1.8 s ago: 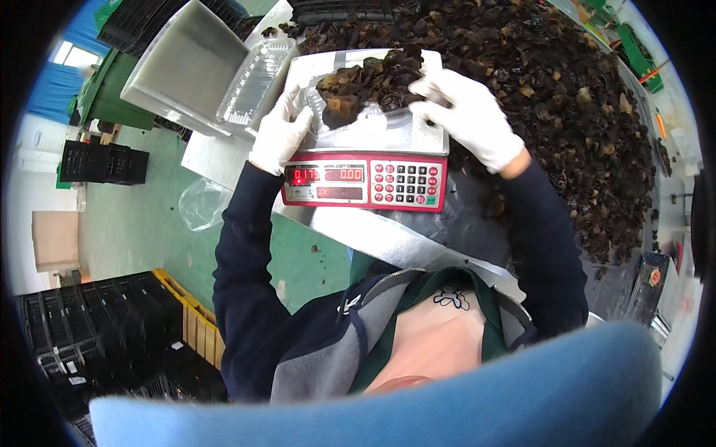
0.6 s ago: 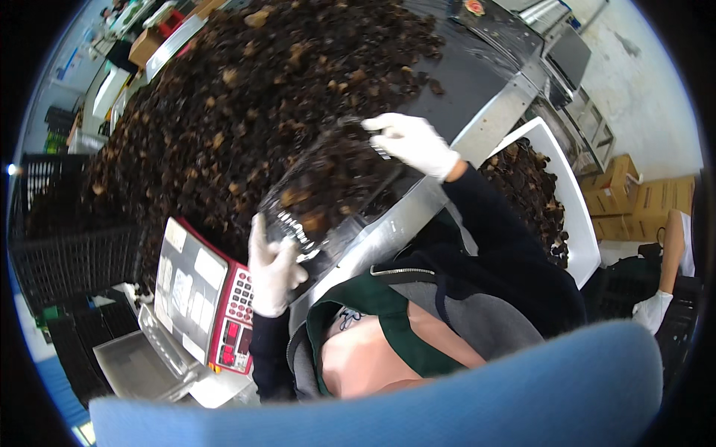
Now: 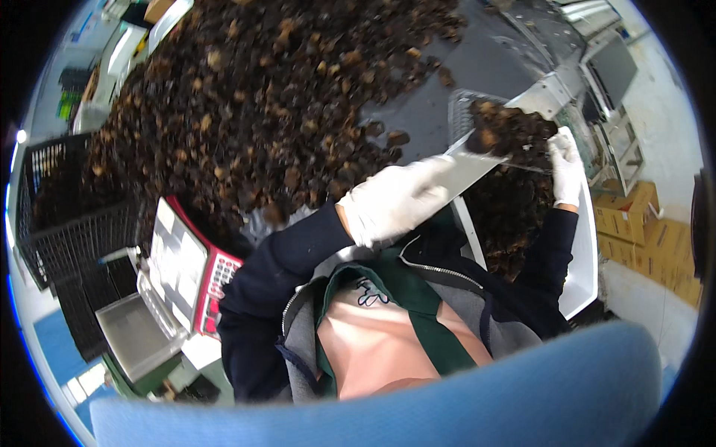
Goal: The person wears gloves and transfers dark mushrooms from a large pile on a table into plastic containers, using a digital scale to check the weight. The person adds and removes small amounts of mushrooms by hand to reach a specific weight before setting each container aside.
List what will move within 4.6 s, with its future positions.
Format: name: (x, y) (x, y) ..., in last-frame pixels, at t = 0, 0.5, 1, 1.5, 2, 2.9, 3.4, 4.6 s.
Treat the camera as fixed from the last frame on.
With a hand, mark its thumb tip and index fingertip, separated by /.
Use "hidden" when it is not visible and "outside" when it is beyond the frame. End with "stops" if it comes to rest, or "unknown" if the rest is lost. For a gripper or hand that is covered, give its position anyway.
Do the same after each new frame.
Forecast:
clear plastic container: hidden hidden hidden hidden (155, 292) (159, 287) (181, 268) (182, 262)
handful of dark mushrooms: hidden hidden hidden hidden hidden (344, 140) (358, 137) (376, 147)
left hand: (440, 197)/(448, 157) (553, 313)/(576, 269) (213, 239)/(211, 218) (168, 329)/(165, 333) (165, 307)/(168, 311) (162, 299)/(162, 306) (197, 302)/(190, 301) (263, 147)/(266, 140)
right hand: (550, 143)/(555, 132) (448, 55)/(452, 42) (463, 55)/(463, 44) (428, 174)/(424, 115) (331, 202)/(304, 173) (331, 156)/(326, 139) (334, 144)/(340, 123) (376, 118)/(354, 118)

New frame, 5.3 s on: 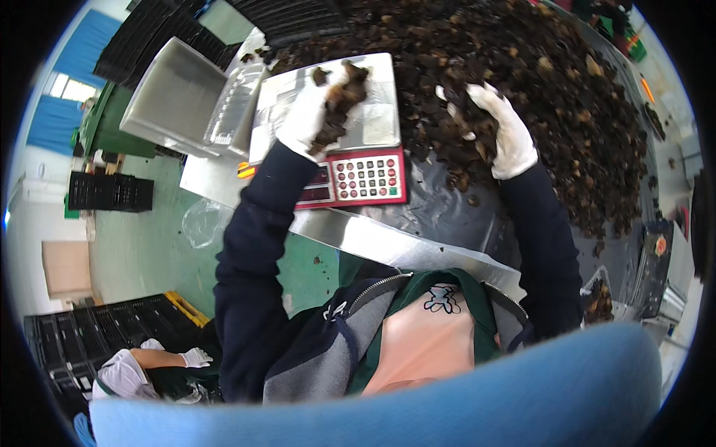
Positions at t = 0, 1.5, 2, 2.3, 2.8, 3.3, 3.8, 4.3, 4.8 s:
clear plastic container: (330, 112) (330, 112) (330, 112) (325, 111) (344, 114) (499, 212) (554, 314) (583, 284) (592, 290)
handful of dark mushrooms: (470, 121) (345, 98) (345, 98) (351, 97) (373, 103) (514, 221) (550, 327) (577, 299) (588, 305)
handful of dark mushrooms: (341, 101) (293, 121) (293, 121) (296, 123) (311, 121) (469, 191) (550, 290) (582, 259) (589, 264)
left hand: (334, 75)/(350, 76) (242, 120)/(236, 99) (258, 126)/(255, 104) (276, 143)/(262, 123) (286, 144)/(281, 113) (430, 192)/(450, 151) (545, 281)/(566, 259) (555, 256)/(571, 219) (385, 123)/(378, 88)
right hand: (480, 92)/(463, 87) (446, 135)/(441, 103) (493, 181)/(493, 173) (491, 153)/(488, 146) (409, 97)/(409, 103) (540, 250)/(540, 251) (547, 357)/(548, 357) (573, 331)/(572, 330) (598, 348)/(599, 339)

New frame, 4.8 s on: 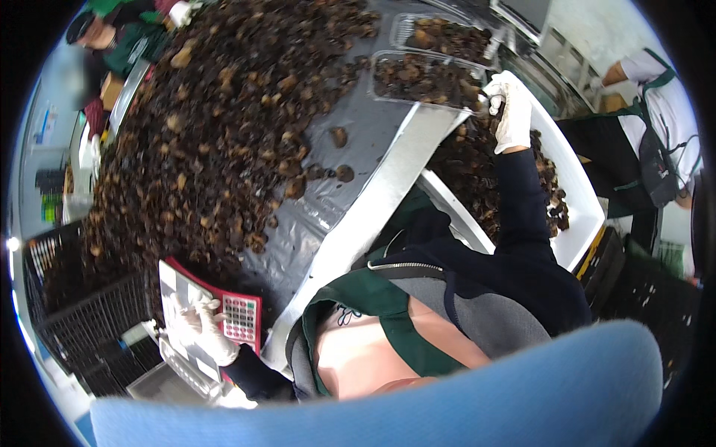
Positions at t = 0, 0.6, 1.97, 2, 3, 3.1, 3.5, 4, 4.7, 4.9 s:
clear plastic container: (430, 80) (404, 85) stops
clear plastic container: hidden (186, 360) (202, 308) (201, 307) (205, 301) (207, 301) (208, 295) stops
handful of dark mushrooms: hidden hidden hidden hidden (264, 110) (252, 113) (190, 206) (204, 315) (204, 295) (204, 295)
left hand: (198, 303)/(177, 293) (202, 381)/(198, 385) (214, 344)/(206, 338) (217, 343)/(206, 337) (216, 348)/(202, 344) (211, 351)/(199, 347) (207, 337)/(188, 336) (211, 322)/(166, 324) (199, 317)/(172, 310) (198, 327)/(173, 328)
right hand: (508, 81)/(496, 78) (334, 180)/(334, 162) (320, 167)/(305, 138) (312, 184)/(288, 151) (231, 119)/(233, 116) (219, 119)/(220, 122) (158, 232)/(161, 230) (206, 332)/(176, 333) (201, 235)/(170, 215) (214, 213)/(183, 195)

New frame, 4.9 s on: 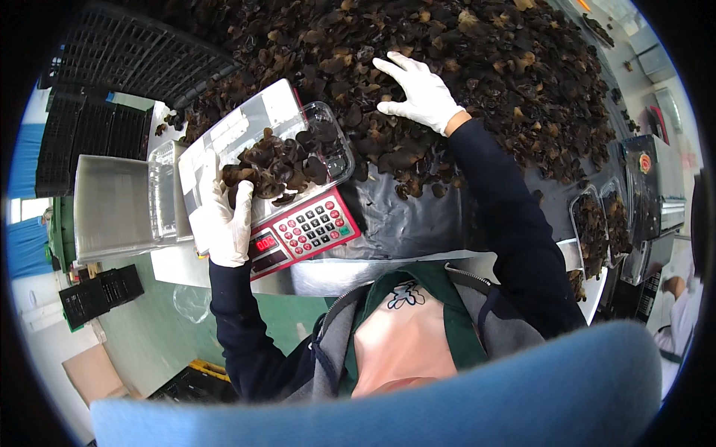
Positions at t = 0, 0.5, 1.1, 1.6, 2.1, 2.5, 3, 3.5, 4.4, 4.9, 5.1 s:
left hand: (245, 185)/(213, 156) (182, 216)/(145, 203) (193, 227)/(161, 211) (198, 220)/(169, 204) (200, 194)/(162, 160) (301, 166)/(295, 119) (293, 182)/(260, 120) (370, 289)/(381, 267) (242, 202)/(198, 182) (178, 210)/(165, 184) (195, 192)/(177, 165)
right hand: (381, 109)/(376, 61) (370, 103)/(369, 92) (295, 164)/(270, 146) (291, 100)/(289, 88) (379, 93)/(378, 111) (394, 84)/(374, 84) (395, 168)/(390, 154) (416, 118)/(417, 116) (232, 182)/(205, 158) (353, 91)/(349, 81) (365, 115)/(359, 108)

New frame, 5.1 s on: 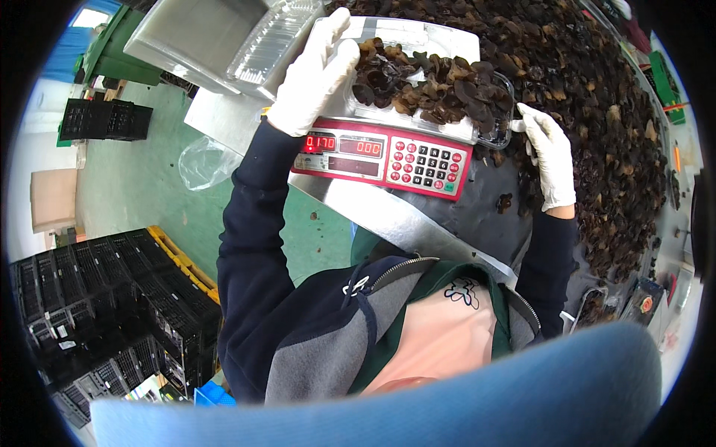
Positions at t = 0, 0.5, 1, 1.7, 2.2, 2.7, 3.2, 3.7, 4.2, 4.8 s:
clear plastic container: (431, 92) (431, 92) (426, 90) (509, 166) (540, 302) (557, 312) (583, 312) stops
clear plastic container: hidden hidden hidden hidden hidden hidden (253, 34) (260, 28) (258, 28) (375, 77)
handful of dark mushrooms: (434, 89) (434, 89) (434, 89) (518, 172) (538, 300) (550, 304) (557, 309) (565, 316) stops
left hand: (351, 50)/(342, 16) (389, 79)/(378, 34) (310, 54)/(309, 37) (454, 139)/(462, 108) (534, 262)/(547, 241) (515, 136)/(526, 105) (211, 59)/(195, 56) (247, 49)/(241, 53) (254, 46)/(249, 49) (333, 108)/(335, 96)
right hand: (527, 116)/(519, 107) (532, 100)/(530, 78) (502, 62)/(492, 48) (565, 212)/(565, 197) (537, 340)/(540, 334) (545, 356)/(543, 350) (579, 253)/(586, 261) (571, 303)/(580, 303) (547, 234)/(566, 223) (534, 194)/(555, 175)

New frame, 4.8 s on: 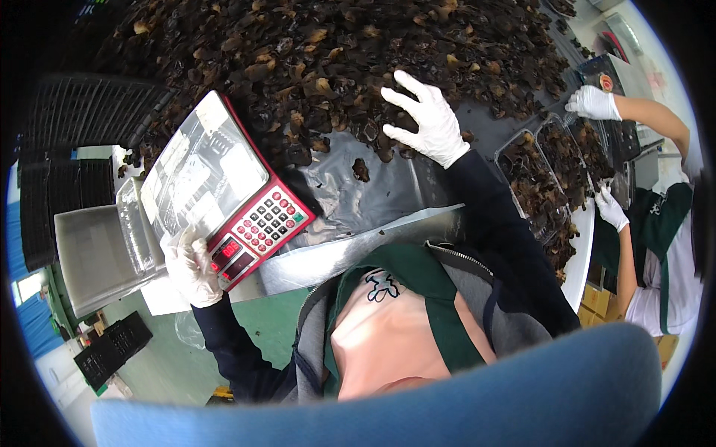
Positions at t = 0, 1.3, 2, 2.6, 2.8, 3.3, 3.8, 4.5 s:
clear plastic container: (201, 188) (227, 172) (223, 164) stops
handful of dark mushrooms: hidden (282, 85) (224, 182) (228, 166) stops
left hand: (198, 239)/(191, 231) (198, 217)/(160, 198) (213, 201)/(177, 174) (168, 231)/(149, 216) (194, 186)/(192, 163) (188, 169)/(160, 139) (212, 193)/(174, 153) (157, 246)/(124, 236)
right hand: (389, 128)/(387, 94) (229, 98)/(228, 100) (219, 197)/(187, 167) (308, 112)/(312, 101) (319, 83)/(327, 78) (207, 168)/(198, 144) (216, 96)/(216, 98) (222, 99)/(215, 96)

